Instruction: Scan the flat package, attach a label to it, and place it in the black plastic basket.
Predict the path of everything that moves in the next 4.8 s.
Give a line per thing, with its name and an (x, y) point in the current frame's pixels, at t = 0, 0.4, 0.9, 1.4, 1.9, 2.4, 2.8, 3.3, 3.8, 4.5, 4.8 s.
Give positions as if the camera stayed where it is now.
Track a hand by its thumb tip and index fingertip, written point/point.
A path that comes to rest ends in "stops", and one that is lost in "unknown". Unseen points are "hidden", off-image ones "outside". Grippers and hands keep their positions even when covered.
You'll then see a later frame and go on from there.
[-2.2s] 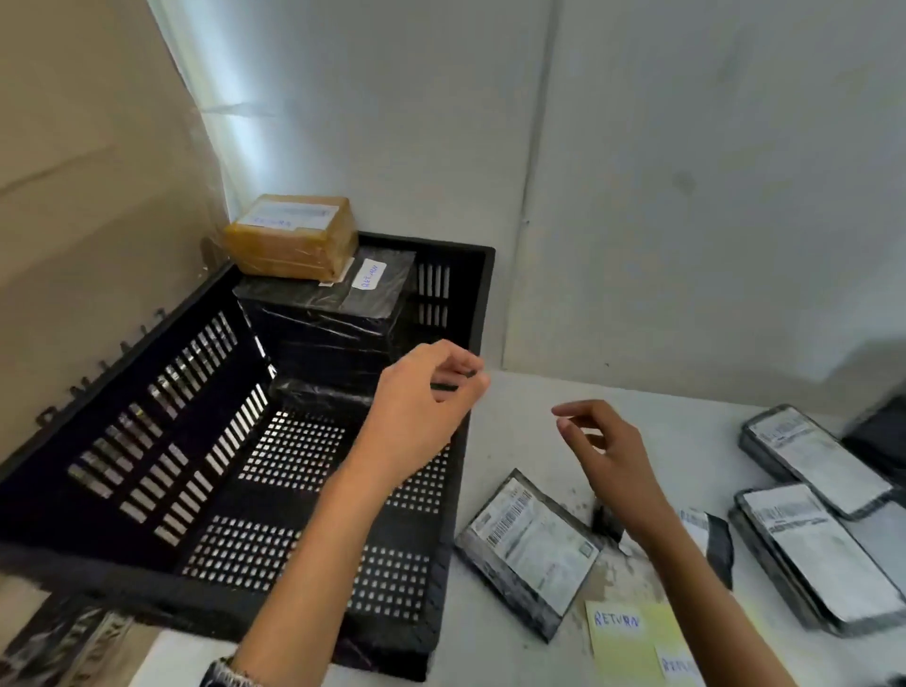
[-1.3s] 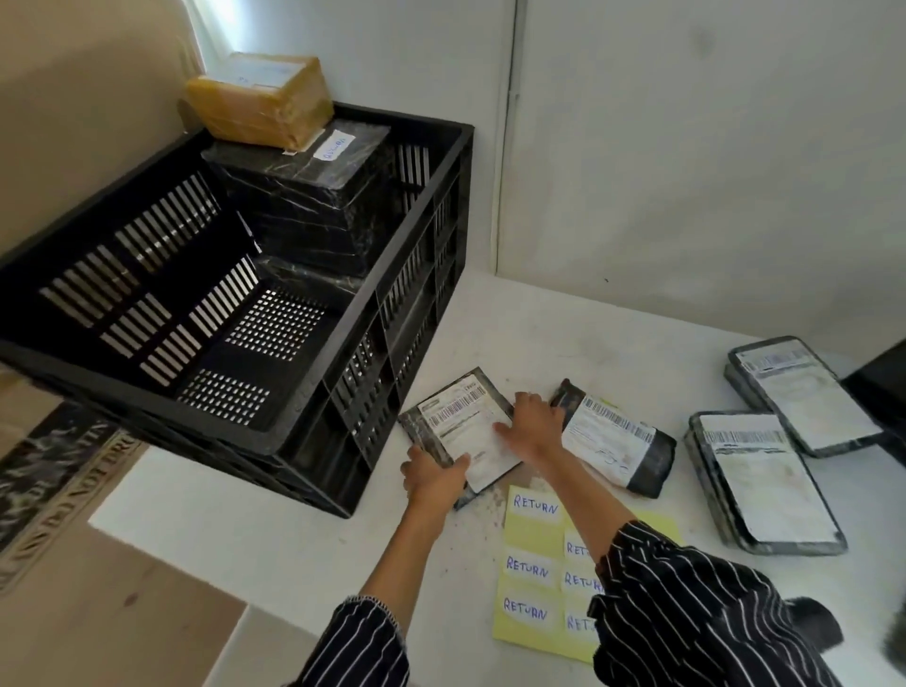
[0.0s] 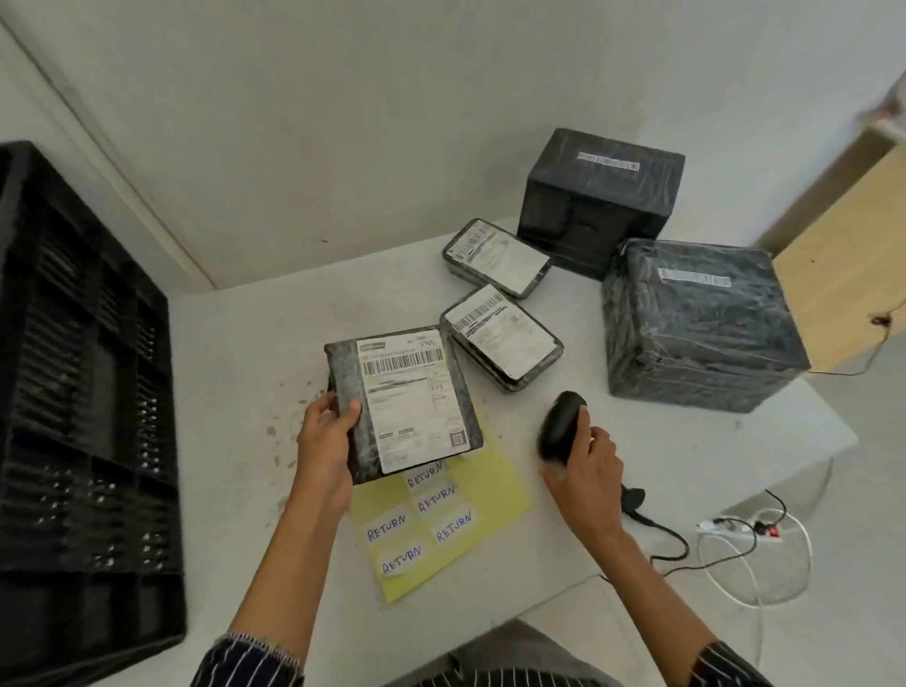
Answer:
flat black package with shipping label: (405, 401) (401, 395) (367, 327) (360, 292) (359, 285) (356, 292) (327, 355) (286, 446) (291, 451) stops
black handheld barcode scanner: (578, 450) (560, 440) (453, 384) (394, 365) (393, 361) (410, 371) (564, 444) (572, 455) (565, 444) stops
white RETURN sticker: hidden (470, 445) (470, 445) (470, 445) (470, 445) (470, 445) (470, 445) (470, 445) (457, 451) (461, 440) (481, 423)
left hand: (355, 404)/(342, 392) (352, 397)/(340, 383) (324, 334)/(310, 323) (308, 296)/(297, 283) (303, 289)/(290, 276) (300, 299)/(289, 287) (276, 370)/(262, 361) (239, 466)/(232, 459) (286, 477)/(248, 457) (437, 525)/(424, 464) (437, 525)/(421, 468)
right hand: (549, 475)/(584, 420) (543, 455)/(557, 437) (423, 403)/(422, 380) (353, 377)/(353, 352) (351, 379)/(353, 357) (368, 397)/(373, 367) (539, 462)/(556, 458) (512, 471)/(526, 432) (457, 461)/(461, 454) (464, 436)/(466, 443) (488, 411)/(491, 418)

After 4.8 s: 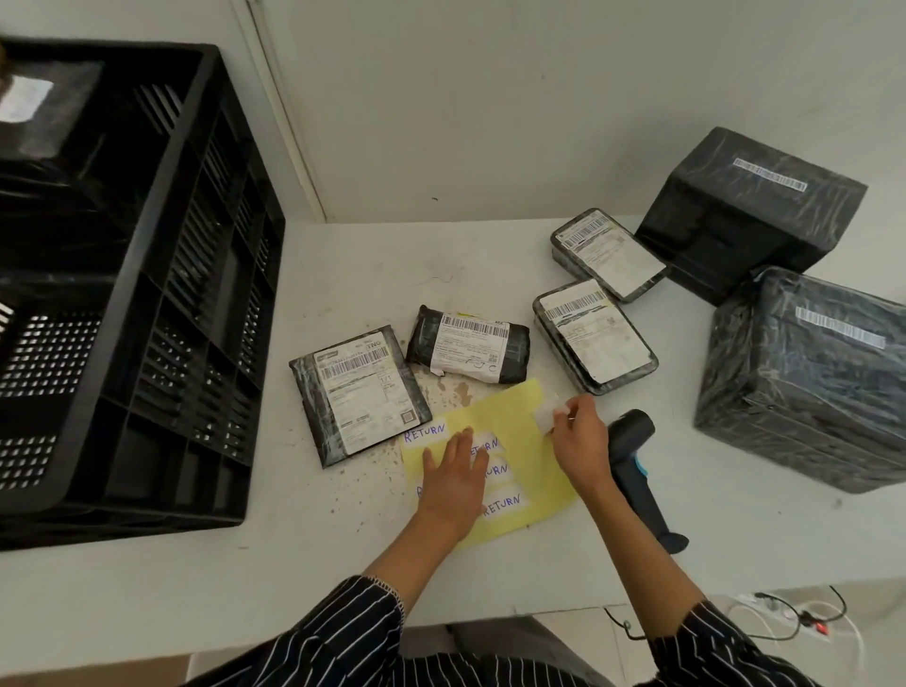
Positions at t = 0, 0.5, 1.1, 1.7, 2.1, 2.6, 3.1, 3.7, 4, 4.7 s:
white RETURN sticker: (549, 416) (580, 372) (407, 431) (373, 417) (372, 405) stops
left hand: (481, 501)/(478, 442) (474, 495)/(477, 438) (408, 419)/(398, 418) (369, 434)/(367, 412) (364, 415)/(359, 403) (351, 403)/(336, 400) (346, 398)/(343, 396) (345, 397)/(341, 397) (345, 396)/(341, 396) (344, 406)/(329, 404)
right hand: (562, 407)/(564, 415) (583, 368)/(584, 378) (400, 447)/(412, 424) (385, 407)/(368, 400) (378, 392)/(380, 395) (379, 382)/(388, 386) (384, 381)/(392, 385) (384, 380)/(394, 382) (389, 392)/(395, 391) (394, 390)/(394, 374)

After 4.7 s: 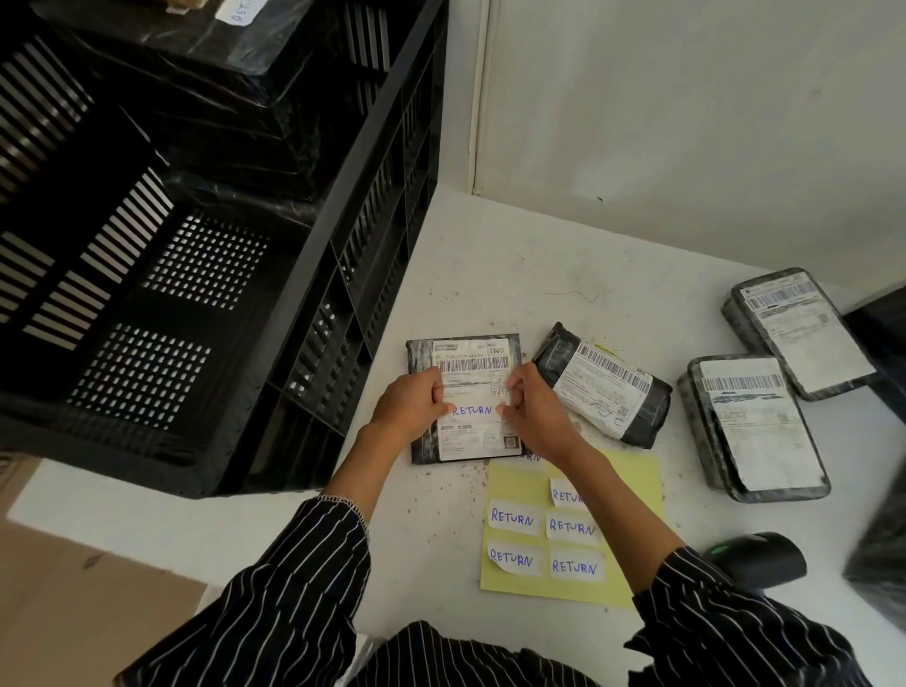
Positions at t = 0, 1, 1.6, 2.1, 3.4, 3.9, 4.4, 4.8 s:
flat black package with shipping label: (466, 398) (466, 398) (466, 398) (470, 394) (128, 105) (141, 225) (189, 281) (184, 281)
white RETURN sticker: (473, 411) (474, 410) (474, 408) (473, 399) (152, 133) (155, 236) (198, 292) (193, 292)
left hand: (449, 406)/(437, 402) (450, 424)/(439, 401) (455, 411)/(436, 400) (461, 407)/(410, 399) outside (59, 255)/(19, 191) (96, 267)/(124, 206) (82, 246)/(114, 187)
right hand: (504, 407)/(510, 391) (447, 403)/(508, 384) (493, 421)/(508, 395) (486, 399)/(518, 409) (224, 150)/(257, 124) (179, 244)/(189, 230) (218, 272)/(249, 285) (178, 342)/(226, 262)

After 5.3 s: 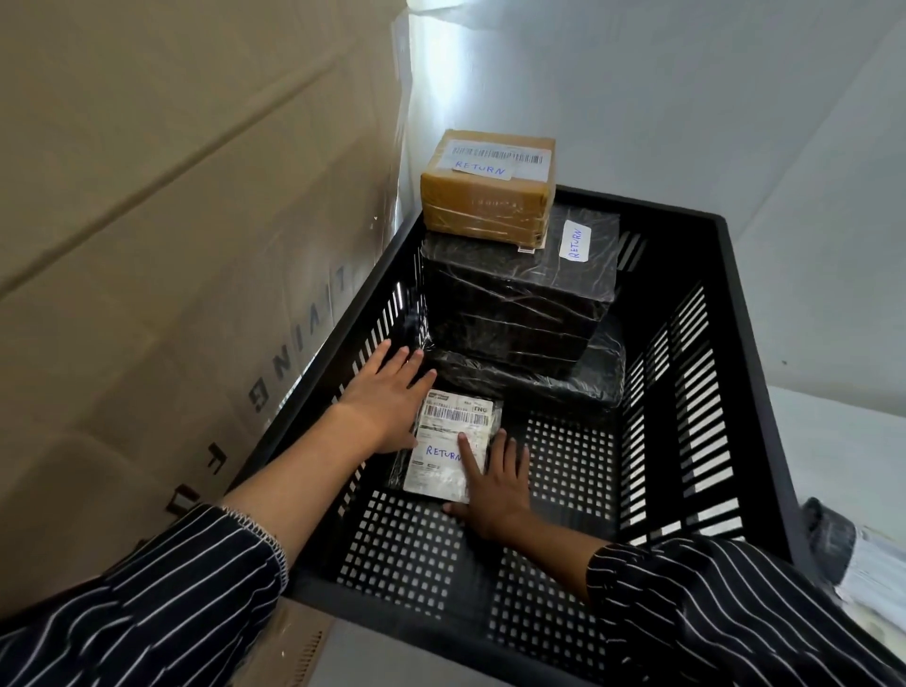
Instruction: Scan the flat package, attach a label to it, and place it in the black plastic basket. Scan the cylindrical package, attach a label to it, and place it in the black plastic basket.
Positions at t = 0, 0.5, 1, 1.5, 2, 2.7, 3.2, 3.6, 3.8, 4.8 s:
cylindrical black package with shipping label: (866, 564) (866, 564) (866, 564) (861, 567) (816, 558) outside outside (899, 577) (894, 553) (900, 546)
left hand: (422, 431)/(437, 357) (462, 425)/(469, 361) outside outside/(892, 585) (869, 572)/(813, 546) outside/(896, 590) outside/(897, 608) outside/(879, 575) outside/(868, 552) outside/(856, 537)
right hand: (442, 502)/(465, 430) (509, 507)/(509, 448) outside outside outside outside outside outside outside outside

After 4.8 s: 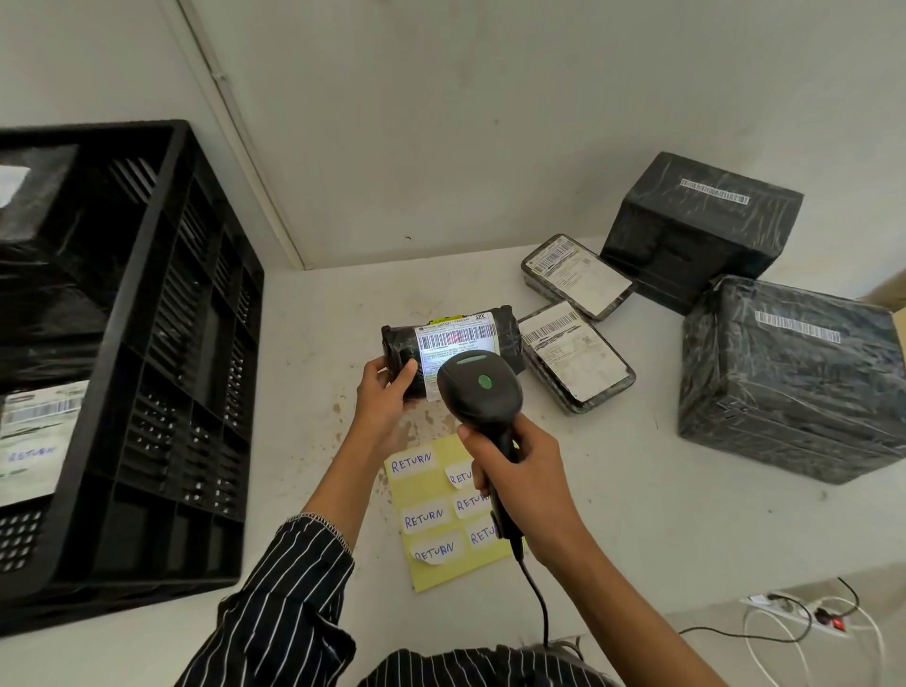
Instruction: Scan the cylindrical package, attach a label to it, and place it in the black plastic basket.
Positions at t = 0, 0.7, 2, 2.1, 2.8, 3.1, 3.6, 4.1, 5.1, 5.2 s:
cylindrical black package with shipping label: (453, 350) (448, 352) (444, 349) (443, 349) (438, 361) (412, 386) (407, 391) stops
black handheld barcode scanner: (490, 422) (494, 432) (490, 437) (490, 437) (510, 439) (594, 486) (629, 496) stops
white RETURN sticker: (460, 476) (460, 476) (460, 476) (460, 476) (460, 476) (460, 476) (460, 476) (456, 471) (428, 454) (422, 452)
left hand: (412, 364)/(396, 359) (407, 366)/(391, 361) (404, 365)/(392, 361) (403, 365)/(391, 360) (399, 369)/(385, 367) (377, 392)/(364, 399) (398, 439)/(392, 421) (424, 511)/(422, 466) (427, 431)/(429, 437) (414, 433)/(412, 434)
right hand: (461, 429)/(469, 435) (462, 443)/(471, 451) (457, 450)/(466, 454) (458, 451)/(467, 455) (473, 453)/(493, 458) (579, 510)/(598, 499) (538, 483)/(548, 466) (465, 503)/(467, 495) (415, 461)/(413, 444) (408, 462)/(408, 443)

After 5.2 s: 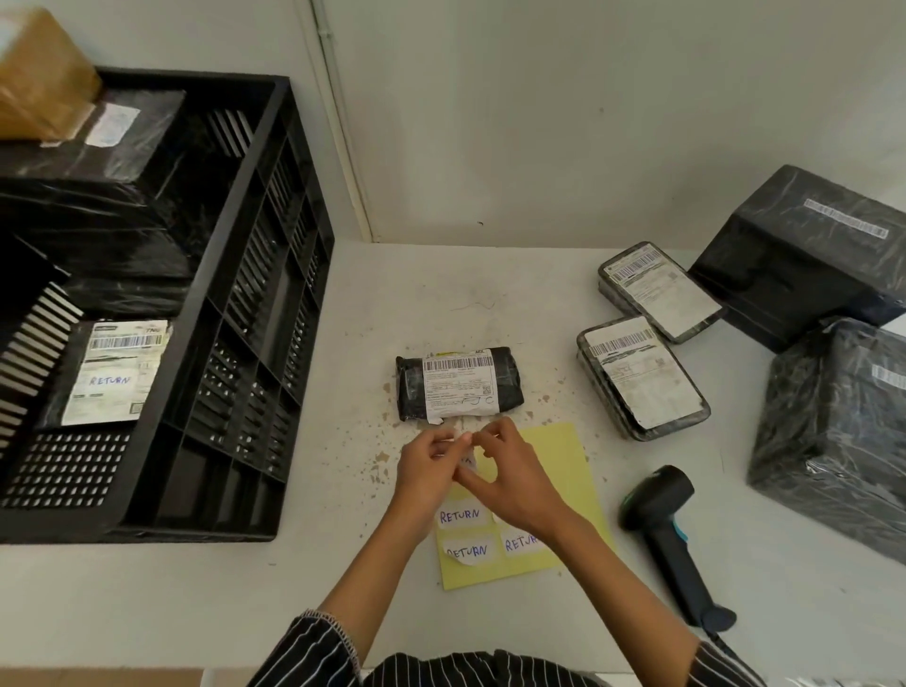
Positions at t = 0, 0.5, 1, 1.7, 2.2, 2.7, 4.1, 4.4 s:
cylindrical black package with shipping label: (459, 384) (459, 384) (459, 384) (459, 384) (459, 384) (457, 385) (428, 291) (296, 225)
white RETURN sticker: (469, 450) (449, 385) (447, 360) (447, 360) (447, 361) (443, 360) (411, 323) (231, 252)
left hand: (465, 430)/(461, 430) (439, 390)/(448, 390) (439, 376)/(442, 377) (440, 376)/(437, 375) (438, 375)/(420, 371) (444, 395)/(416, 375) (365, 303)/(300, 257) (176, 239)/(85, 182)
right hand: (455, 459)/(457, 439) (474, 399)/(478, 405) (473, 378)/(478, 384) (478, 377)/(483, 385) (482, 380)/(493, 370) (475, 390)/(493, 369) (476, 289)/(513, 256) (351, 207)/(396, 156)

